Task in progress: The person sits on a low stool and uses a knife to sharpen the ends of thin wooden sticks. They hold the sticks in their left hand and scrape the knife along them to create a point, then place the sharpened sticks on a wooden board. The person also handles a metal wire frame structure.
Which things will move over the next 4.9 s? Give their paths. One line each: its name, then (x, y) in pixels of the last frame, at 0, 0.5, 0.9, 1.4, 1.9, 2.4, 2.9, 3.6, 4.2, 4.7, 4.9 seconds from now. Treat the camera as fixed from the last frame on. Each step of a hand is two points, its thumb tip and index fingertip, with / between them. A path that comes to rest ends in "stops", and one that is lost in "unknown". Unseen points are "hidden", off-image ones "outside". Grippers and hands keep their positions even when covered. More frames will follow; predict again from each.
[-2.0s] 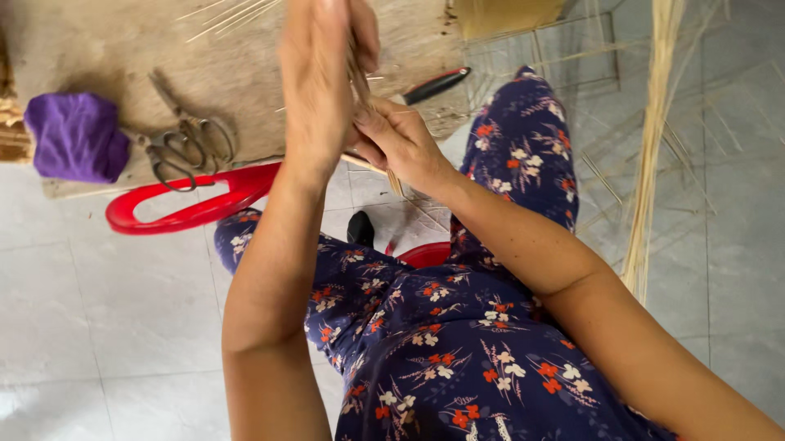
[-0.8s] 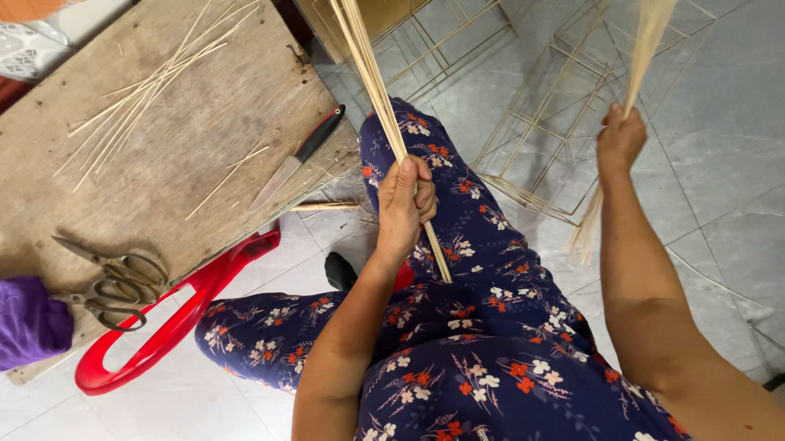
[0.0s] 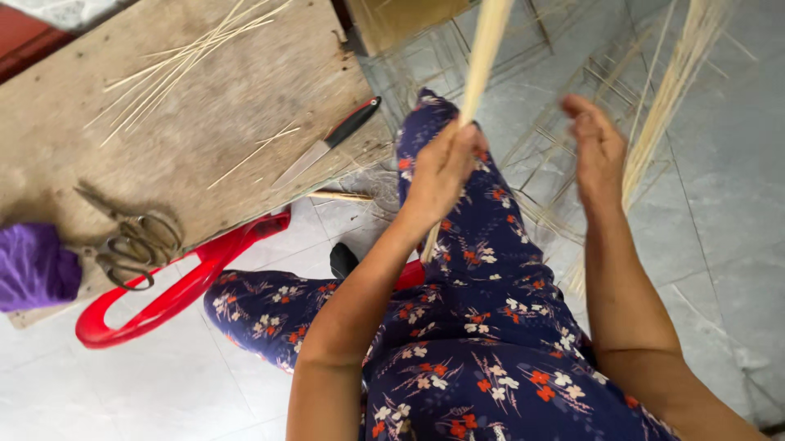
small bundle of thin wooden sticks: (476, 83) (504, 24) (529, 31) outside outside (588, 89) (455, 116) (440, 129) (502, 144) (521, 129) (510, 139)
box-shaped metal wire frame: (454, 47) (454, 47) (454, 47) (447, 9) outside (409, 111) (189, 370) (200, 341) outside (231, 318) (237, 303)
left hand: (468, 131)/(479, 149) (431, 132)/(422, 110) (398, 189)/(400, 177) (387, 200)/(391, 190) (367, 211)/(370, 199) (270, 256)/(270, 243) (196, 412)/(156, 325) (241, 333)/(198, 314) (110, 421)/(49, 417) (305, 379)/(298, 361) (308, 379)/(298, 357)
right hand: (587, 119)/(577, 102) (500, 16)/(480, 28) (494, 21)/(494, 35) outside outside outside (418, 164)/(406, 174) (409, 195)/(393, 196) (509, 112)/(459, 94) (481, 130)/(464, 140) (473, 162)/(457, 165)

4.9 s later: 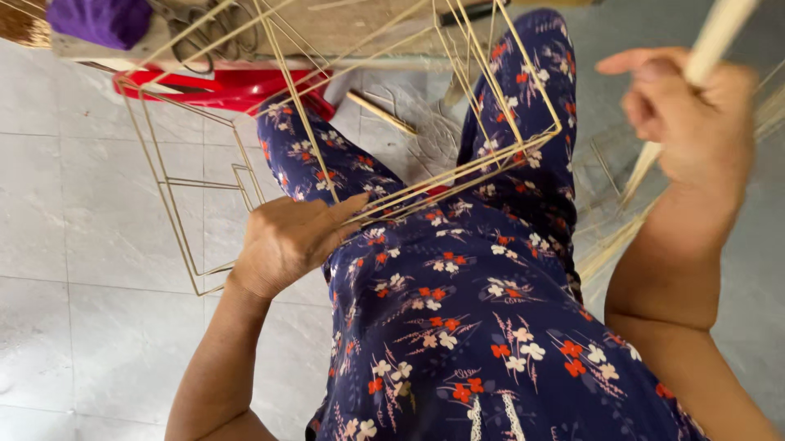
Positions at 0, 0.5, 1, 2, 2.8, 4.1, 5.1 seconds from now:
small bundle of thin wooden sticks: (702, 64) (615, 85) (606, 84) (618, 87) (624, 79) (619, 82) (627, 78)
left hand: (356, 226)/(361, 198) (398, 163)/(398, 149) (533, 135)/(524, 130) (515, 143)/(526, 138) (531, 125)/(525, 95) (540, 109)/(544, 100) (541, 155)/(547, 129)
right hand: (642, 77)/(614, 79) (578, 115)/(554, 125) (563, 119)/(554, 125) (584, 109)/(567, 123) (591, 89)/(573, 101) (582, 107)/(563, 110) (583, 109)/(569, 110)

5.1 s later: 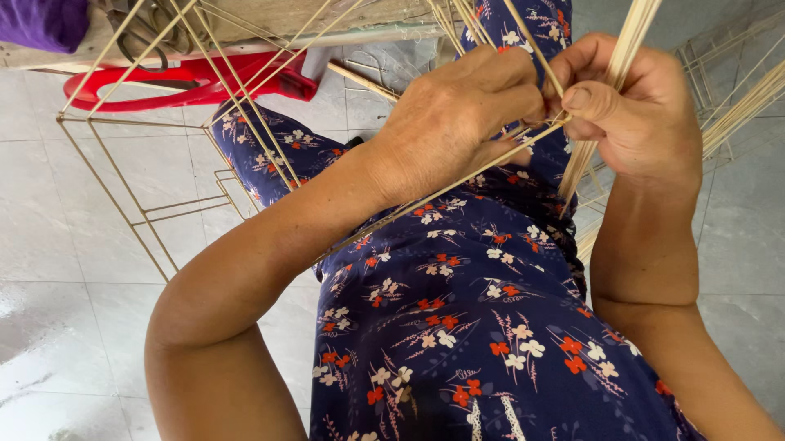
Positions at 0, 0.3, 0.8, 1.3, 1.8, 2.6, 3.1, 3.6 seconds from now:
small bundle of thin wooden sticks: (626, 51) (624, 52) (619, 50) (627, 46) (634, 45) (672, 66) (575, 52) (576, 52)
left hand: (530, 147)/(534, 119) (516, 136)/(518, 133) (518, 131)/(518, 127) (545, 95)/(539, 94) (575, 80)/(554, 59) (532, 121)/(525, 107) (537, 121)/(533, 111) (535, 118)/(523, 112)
right hand: (575, 91)/(562, 90) (574, 91)/(561, 90) (571, 95)/(556, 92) (593, 73)/(563, 83) (582, 88)/(571, 93) (595, 109)/(595, 110) (547, 98)/(535, 94) (551, 104)/(544, 102)

